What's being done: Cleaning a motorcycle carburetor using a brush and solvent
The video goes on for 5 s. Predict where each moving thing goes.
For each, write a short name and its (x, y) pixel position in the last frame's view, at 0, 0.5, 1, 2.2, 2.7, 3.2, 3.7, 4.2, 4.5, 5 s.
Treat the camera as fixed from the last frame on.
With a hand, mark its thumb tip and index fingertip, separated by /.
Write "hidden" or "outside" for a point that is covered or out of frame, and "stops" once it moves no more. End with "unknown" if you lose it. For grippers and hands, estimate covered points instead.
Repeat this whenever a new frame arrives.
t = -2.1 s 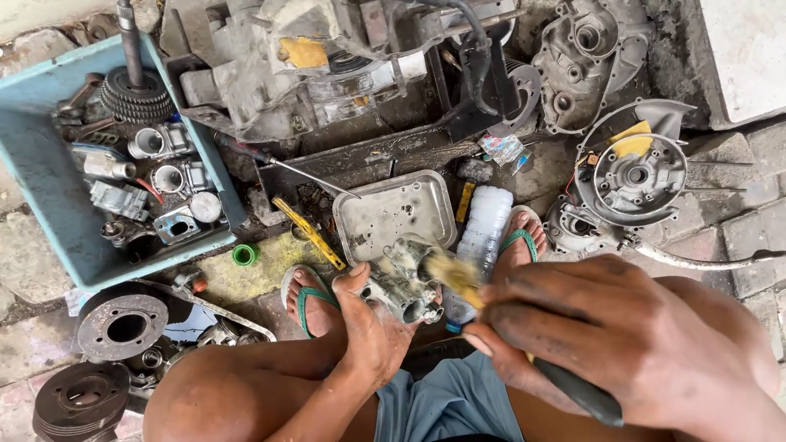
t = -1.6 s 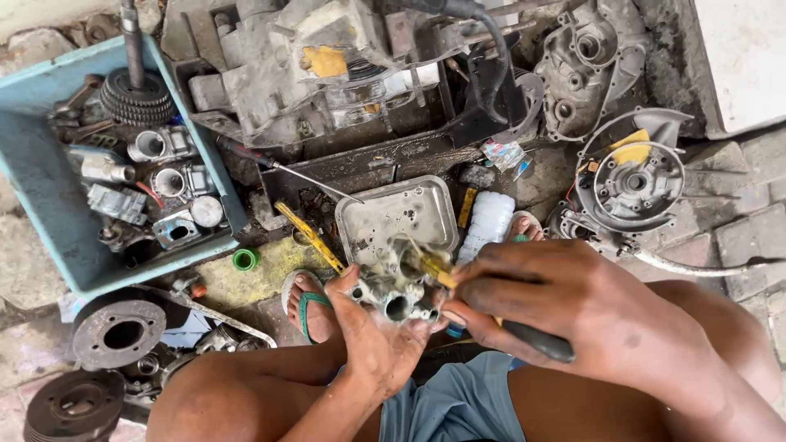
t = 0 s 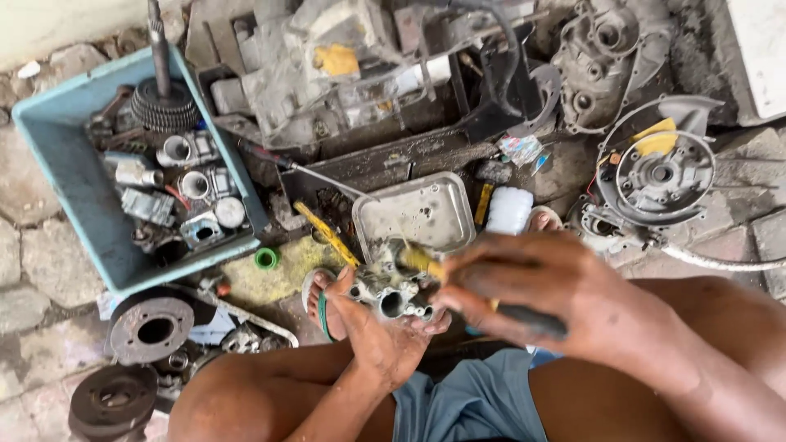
soapy metal carburetor body: (392, 282) (394, 282) (393, 276) (360, 227) (360, 244) (361, 253) (377, 261) (402, 252) (401, 253) (385, 258)
yellow paintbrush with black handle tip: (476, 290) (475, 286) (501, 258) (409, 335) (448, 338) (503, 327) (491, 328) (534, 275) (527, 243) (558, 250)
left hand: (338, 273)/(400, 263) (347, 268)/(412, 272) (344, 262)/(406, 257) (291, 279)/(326, 236) (291, 261)/(367, 222) (296, 272)/(408, 249) (313, 266)/(421, 260) (379, 258)/(377, 259) (371, 257)/(365, 244) (334, 244)/(391, 237)
right hand: (451, 301)/(457, 299) (444, 303)/(452, 303) (476, 270)/(468, 277) (387, 380)/(407, 354) (437, 375)/(445, 354) (485, 351)/(479, 333) (485, 357)/(491, 345) (503, 281)/(515, 286) (510, 230)/(528, 256) (576, 242)/(544, 254)

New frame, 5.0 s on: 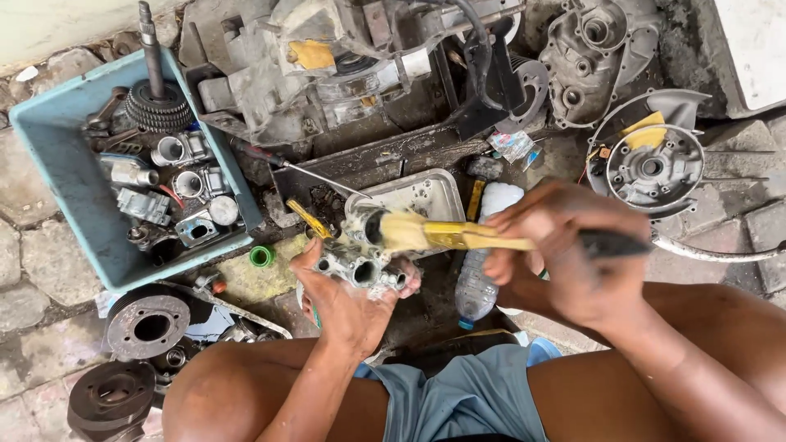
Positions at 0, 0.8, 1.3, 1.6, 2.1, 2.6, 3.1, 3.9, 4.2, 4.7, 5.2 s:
soapy metal carburetor body: (365, 257) (414, 236) (405, 254) (395, 271) (403, 277) (388, 277) (409, 300) (415, 294) (405, 292) (411, 292) (410, 284)
yellow paintbrush with black handle tip: (513, 238) (561, 320) (581, 330) (572, 337) (538, 316) (532, 317) (527, 332) (532, 256) (497, 303) (519, 269) (518, 265)
left hand: (314, 243)/(371, 236) (356, 228)/(424, 206) (381, 280)/(378, 239) (425, 322)/(395, 245) (451, 317)/(407, 253) (436, 302)/(379, 235) (418, 298)/(400, 247) (401, 295)/(422, 239) (407, 278)/(417, 227) (401, 293)/(408, 221) (408, 277)/(411, 220)
right hand: (527, 229)/(503, 244) (526, 327)/(516, 310) (540, 350)/(532, 332) (545, 355)/(537, 330) (514, 318)/(509, 313) (535, 334)/(522, 317) (528, 329)/(506, 318) (505, 272)/(502, 284) (508, 283)/(488, 281) (484, 259)/(483, 273) (504, 263)/(510, 299)

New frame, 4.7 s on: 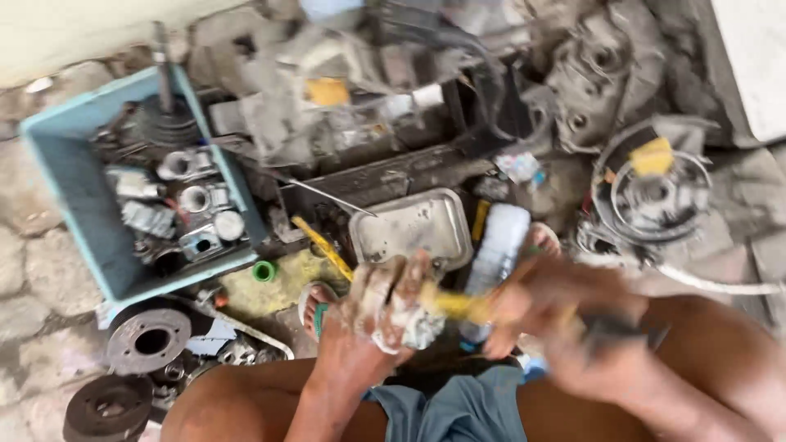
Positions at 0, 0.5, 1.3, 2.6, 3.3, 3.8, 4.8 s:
soapy metal carburetor body: (416, 322) (416, 315) (431, 303) (437, 339) (436, 336) (434, 322) (400, 274)
yellow paintbrush with black handle tip: (531, 317) (530, 313) (522, 322) (544, 343) (536, 356) (549, 365) (509, 366)
left hand: (406, 321)/(415, 251) (413, 305)/(417, 250) (443, 324)/(425, 265) (428, 321)/(446, 284) (433, 314)/(464, 299) (439, 305)/(440, 270) (384, 268)/(396, 265)
right hand: (495, 306)/(493, 317) (517, 312)/(521, 347) (490, 332)/(498, 348) (509, 369)/(501, 373) (498, 354)/(502, 375) (523, 373)/(511, 362) (524, 393)/(512, 368)

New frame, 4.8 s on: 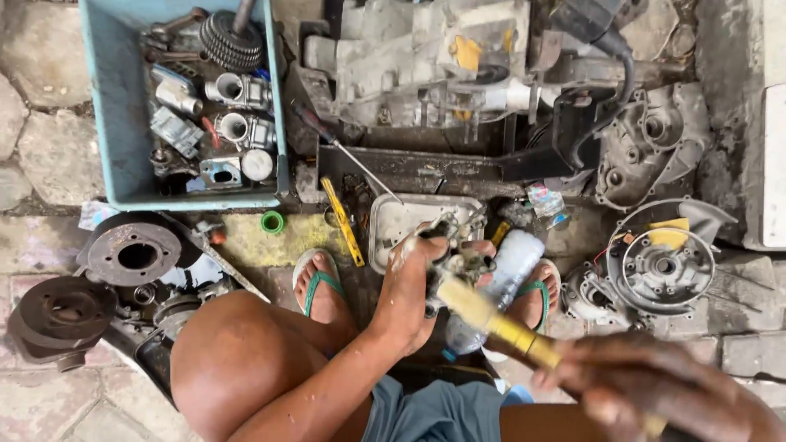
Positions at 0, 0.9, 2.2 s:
soapy metal carburetor body: (454, 260) (438, 258) (462, 257)
yellow paintbrush with black handle tip: (577, 372) (584, 345) (600, 380)
left hand: (442, 249)/(450, 250) (409, 227)/(468, 229) (436, 226)/(457, 220)
right hand: (590, 401)/(580, 375) (575, 373)/(576, 343) (567, 373)/(573, 359)

